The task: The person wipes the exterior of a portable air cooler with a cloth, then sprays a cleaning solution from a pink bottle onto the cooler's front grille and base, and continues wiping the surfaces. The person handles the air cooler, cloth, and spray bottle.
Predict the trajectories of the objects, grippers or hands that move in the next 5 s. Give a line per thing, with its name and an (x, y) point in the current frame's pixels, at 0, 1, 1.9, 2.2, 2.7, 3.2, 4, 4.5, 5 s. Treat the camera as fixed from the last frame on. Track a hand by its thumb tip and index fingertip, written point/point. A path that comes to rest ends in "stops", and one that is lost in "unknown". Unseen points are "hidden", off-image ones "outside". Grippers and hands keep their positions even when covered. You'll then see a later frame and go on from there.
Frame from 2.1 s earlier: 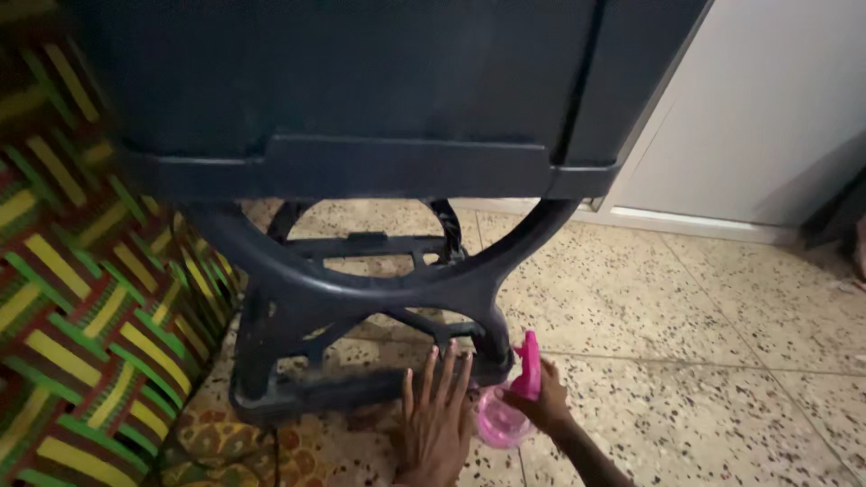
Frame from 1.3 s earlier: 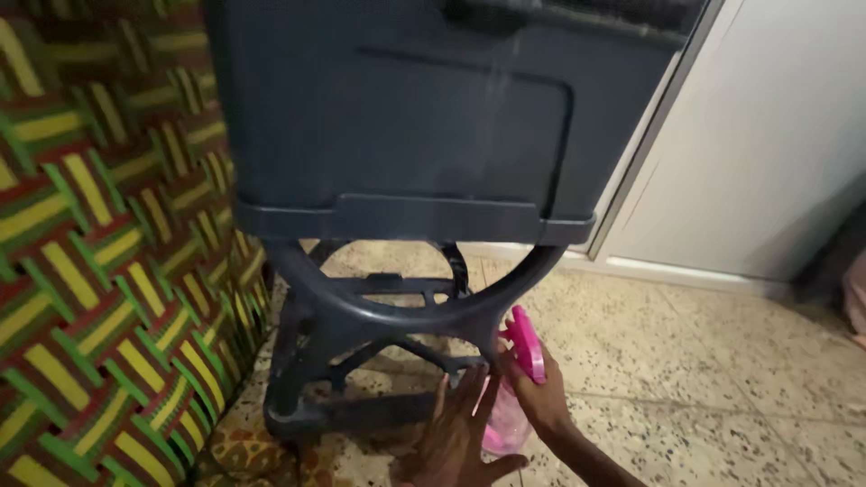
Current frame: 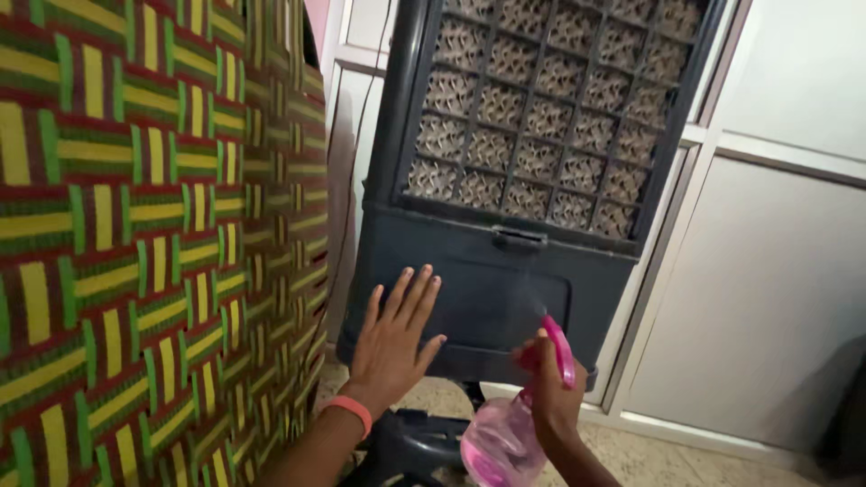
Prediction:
pink spray bottle: (514, 419) (501, 403) (580, 367) (542, 324) (526, 265) (486, 226) (462, 138) (518, 121) (576, 131)
left hand: (444, 339)/(436, 279) (418, 318)/(391, 259) (456, 318)/(437, 257) (453, 289)/(432, 225) (432, 201)/(417, 133) (442, 140)/(422, 64) (460, 64)/outside (491, 42)/outside (537, 38)/outside
right hand: (545, 333)/(524, 342) (522, 349)/(505, 346) (581, 348)/(571, 343) (525, 326)/(523, 301) (531, 231)/(516, 233) (529, 132)/(504, 145) outside/(470, 27) outside/(552, 10) outside/(606, 41)

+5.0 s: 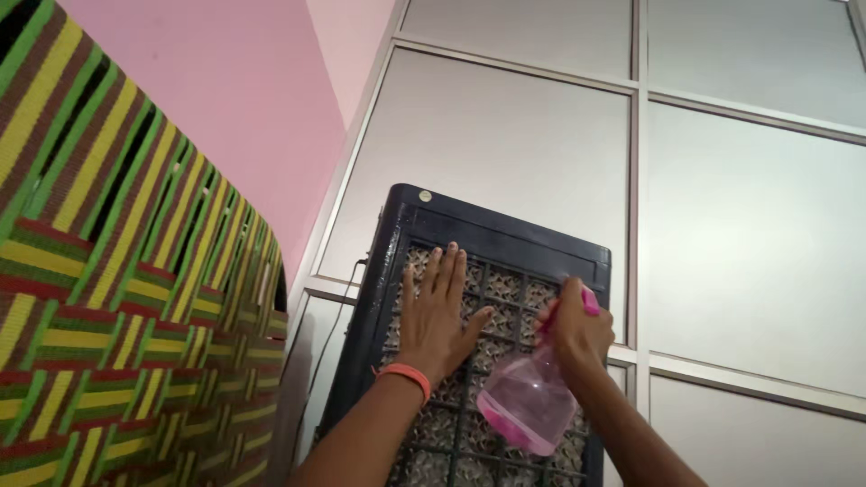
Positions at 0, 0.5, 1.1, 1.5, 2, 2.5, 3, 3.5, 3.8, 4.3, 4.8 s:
pink spray bottle: (537, 383) (589, 410) (605, 447) outside outside outside outside outside outside outside outside
left hand: (491, 308)/(460, 251) (530, 327)/(512, 274) (536, 348)/(513, 295) (537, 374)/(514, 317) (551, 417)/(523, 357) (543, 463)/(513, 398) outside/(501, 430) outside/(502, 417) (507, 486)/(475, 411) (437, 481)/(398, 410) outside/(354, 473)
right hand: (569, 280)/(547, 307) (618, 309)/(596, 336) (626, 339)/(608, 370) (637, 380)/(619, 410) (641, 440)/(626, 476) outside outside outside outside outside outside

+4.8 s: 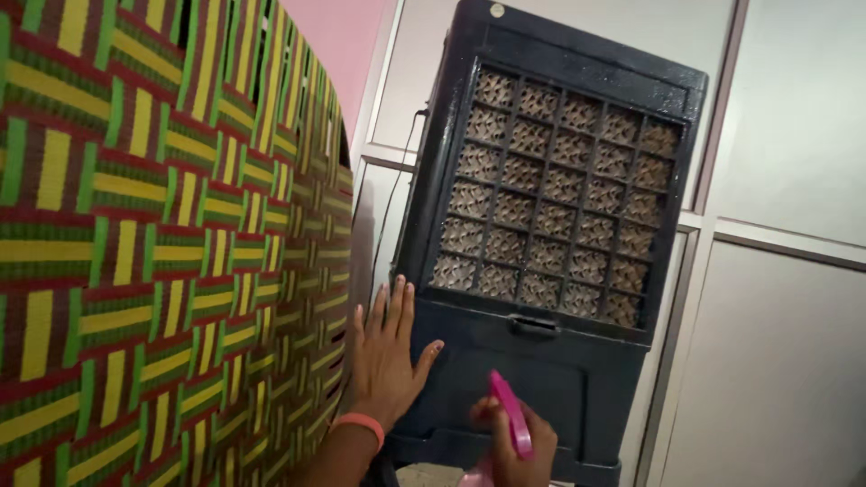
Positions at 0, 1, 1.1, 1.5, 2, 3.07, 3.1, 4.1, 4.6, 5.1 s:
pink spray bottle: (501, 440) (530, 481) (541, 485) outside outside outside outside outside outside outside
left hand: (439, 340)/(405, 284) (457, 406)/(426, 349) (467, 413)/(435, 356) (506, 433)/(475, 373) (518, 450)/(489, 390) outside/(542, 473) outside/(543, 477) outside outside outside
right hand: (498, 402)/(489, 397) (522, 455)/(514, 468) (534, 456)/(522, 473) (599, 454)/(577, 486) (605, 480)/outside outside outside outside outside outside

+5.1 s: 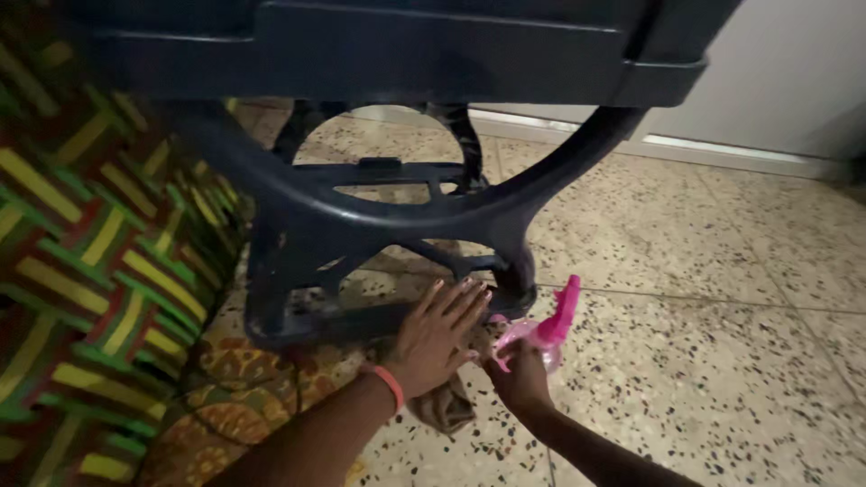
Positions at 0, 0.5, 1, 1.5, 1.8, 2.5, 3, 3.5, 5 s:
brown cloth: (436, 400) (429, 390) (424, 399) (441, 344) (455, 332) hidden hidden hidden hidden
left hand: (471, 353)/(485, 293) (425, 352)/(448, 296) (420, 335)/(444, 281) (429, 283)/(410, 242) (459, 295)/(443, 273) (421, 94)/(390, 98) outside/(466, 12) unknown
right hand: (485, 362)/(507, 355) (414, 396)/(400, 361) (426, 389)/(432, 380) (477, 280)/(466, 285) (505, 238)/(489, 257) (575, 161)/(556, 157) outside outside unknown

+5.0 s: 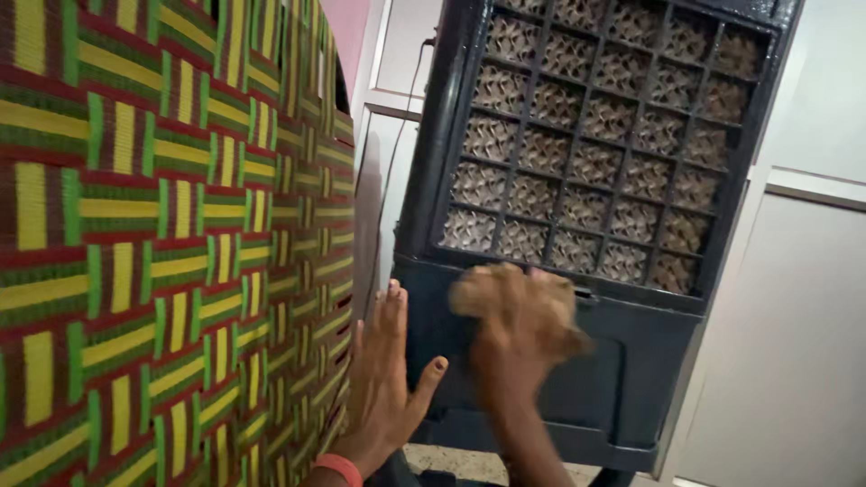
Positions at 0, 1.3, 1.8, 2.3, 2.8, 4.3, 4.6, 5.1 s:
brown cloth: (517, 306) (465, 297) (533, 330) (478, 354) (441, 334) (478, 364) (498, 367) (579, 386)
left hand: (442, 358)/(397, 292) (428, 371)/(387, 307) (433, 368)/(390, 300) (417, 368)/(377, 300) (403, 372)/(363, 305) (423, 386)/(388, 312) (429, 387)/(393, 317) (433, 389)/(399, 320)
right hand: (493, 324)/(488, 278) (436, 310)/(429, 274) (505, 319)/(522, 289) (418, 359)/(421, 308) (432, 333)/(398, 296) (436, 368)/(463, 323) (478, 376)/(471, 335) (560, 374)/(574, 343)

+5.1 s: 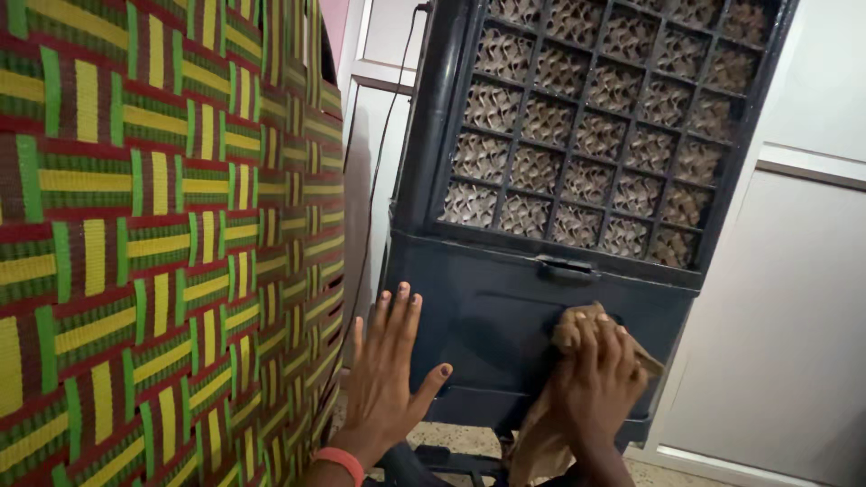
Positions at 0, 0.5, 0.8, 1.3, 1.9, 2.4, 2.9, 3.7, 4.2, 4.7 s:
brown cloth: (589, 363) (598, 372) (586, 394) (561, 386) (483, 393) (480, 369) (485, 390) (599, 406) (478, 398) (524, 439)
right hand: (570, 352)/(584, 321) (586, 365)/(617, 338) (569, 390)/(608, 383) (524, 345)/(553, 317) (454, 428)/(447, 384) (494, 354)/(482, 319) (466, 429)/(452, 384) (587, 431)/(587, 391) (456, 408)/(450, 368) (506, 399)/(507, 374)

